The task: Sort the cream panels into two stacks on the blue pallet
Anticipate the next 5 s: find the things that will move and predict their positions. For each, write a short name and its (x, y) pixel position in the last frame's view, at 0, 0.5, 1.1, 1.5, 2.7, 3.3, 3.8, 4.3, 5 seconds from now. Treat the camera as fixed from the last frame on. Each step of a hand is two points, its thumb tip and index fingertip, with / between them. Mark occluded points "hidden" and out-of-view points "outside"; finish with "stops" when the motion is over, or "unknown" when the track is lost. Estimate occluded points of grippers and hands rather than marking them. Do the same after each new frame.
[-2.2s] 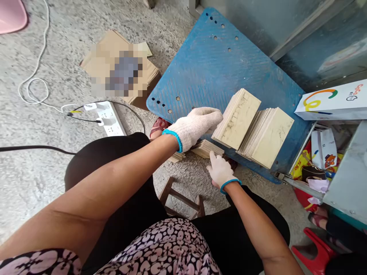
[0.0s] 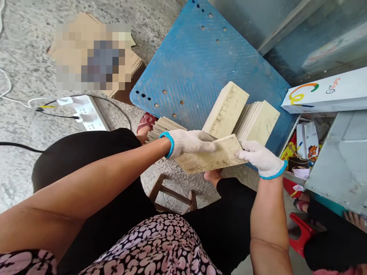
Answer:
cream panel with dark smudges: (210, 155) (211, 133) (210, 124) (226, 113) (226, 108) (227, 112) stops
plain cream panel: hidden hidden hidden hidden hidden hidden hidden (198, 149) (197, 160)
left hand: (217, 148)/(215, 147) (213, 123)/(210, 127) (206, 115)/(204, 119) (213, 131)/(211, 124) (190, 164)/(194, 155) (192, 148)/(194, 145) (192, 142)/(194, 137) (192, 145)/(194, 137) (193, 149)/(195, 143)
right hand: (234, 155)/(231, 156) (234, 131)/(249, 120) (192, 137)/(220, 118) (212, 119)/(238, 109) (203, 114)/(212, 115) (220, 125)/(223, 123) (202, 156)/(204, 149) (199, 156)/(202, 153) (218, 159)/(216, 158)

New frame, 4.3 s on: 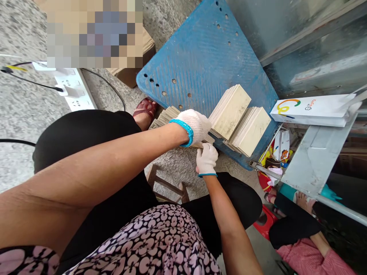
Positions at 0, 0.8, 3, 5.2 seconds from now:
plain cream panel: (202, 142) (203, 151) (240, 115) (233, 111)
right hand: (200, 149)/(201, 146) (221, 153)/(218, 152) (231, 113)/(250, 114) (233, 108)/(243, 108)

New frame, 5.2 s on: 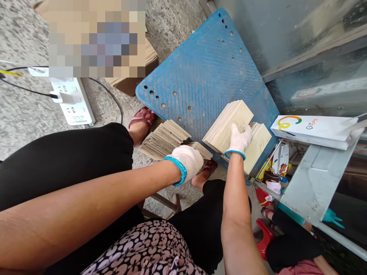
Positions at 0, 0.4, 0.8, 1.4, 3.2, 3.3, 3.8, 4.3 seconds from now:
cream panel with brown stains: hidden hidden (204, 153) (205, 155) (234, 142) (234, 142) (232, 139) (240, 129)
right hand: (234, 124)/(244, 125) (204, 158)/(202, 155) (205, 162)/(203, 158) (202, 163)/(202, 161) (223, 152)/(244, 141) (219, 153)/(242, 141) (216, 147)/(239, 133) (230, 128)/(248, 129)

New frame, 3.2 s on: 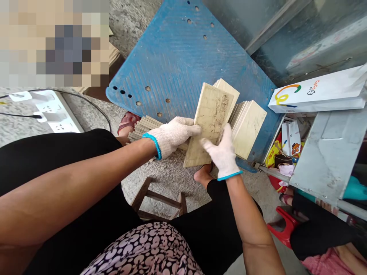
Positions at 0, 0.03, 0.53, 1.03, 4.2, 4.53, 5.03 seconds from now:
cream panel with brown stains: (209, 125) (209, 124) (207, 121) (224, 111) (220, 111) stops
left hand: (204, 133)/(204, 134) (204, 133)/(204, 134) (206, 129)/(209, 127) (199, 150)/(198, 147) (201, 137)/(200, 125) (185, 140)/(188, 126) (184, 136)/(187, 122)
right hand: (203, 139)/(228, 123) (198, 140)/(226, 123) (194, 134)/(220, 115) (211, 111)/(235, 109) (223, 129)/(229, 128) (203, 153)/(202, 149) (193, 154)/(192, 146)

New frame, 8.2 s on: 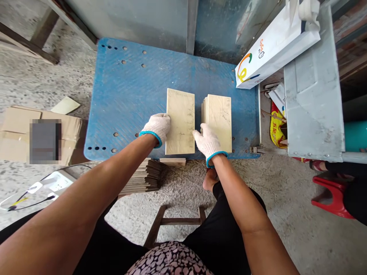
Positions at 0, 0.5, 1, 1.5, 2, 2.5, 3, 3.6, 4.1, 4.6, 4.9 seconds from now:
cream panel with dark speckled streak: hidden hidden hidden hidden hidden hidden hidden (176, 170) (172, 181) (157, 192) (173, 160)
right hand: (194, 131)/(198, 125) (188, 133)/(190, 130) (191, 127)/(196, 127) unknown

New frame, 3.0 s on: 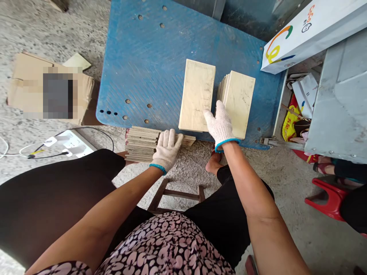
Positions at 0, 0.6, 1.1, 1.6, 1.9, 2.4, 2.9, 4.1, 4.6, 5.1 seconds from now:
cream panel with dark speckled streak: hidden (184, 146) (179, 156) (170, 160) (189, 132) (203, 112) (202, 99) (197, 100) (198, 100) (199, 96)
left hand: (176, 152)/(180, 136) (174, 154)/(180, 144) (173, 162)/(177, 159) (149, 148)/(150, 147) (165, 118)/(173, 111) (193, 112)/(197, 112) (189, 96)/(192, 98) (193, 93)/(181, 73) (191, 93)/(181, 74) (171, 125)/(165, 112)
right hand: (205, 108)/(216, 101) (204, 106)/(217, 95) (201, 143)/(206, 132) (178, 161)/(173, 158) (204, 124)/(198, 128) (220, 106)/(216, 106) (212, 97)/(217, 96) (202, 98)/(211, 97) (205, 98)/(213, 95) (217, 103)/(224, 98)

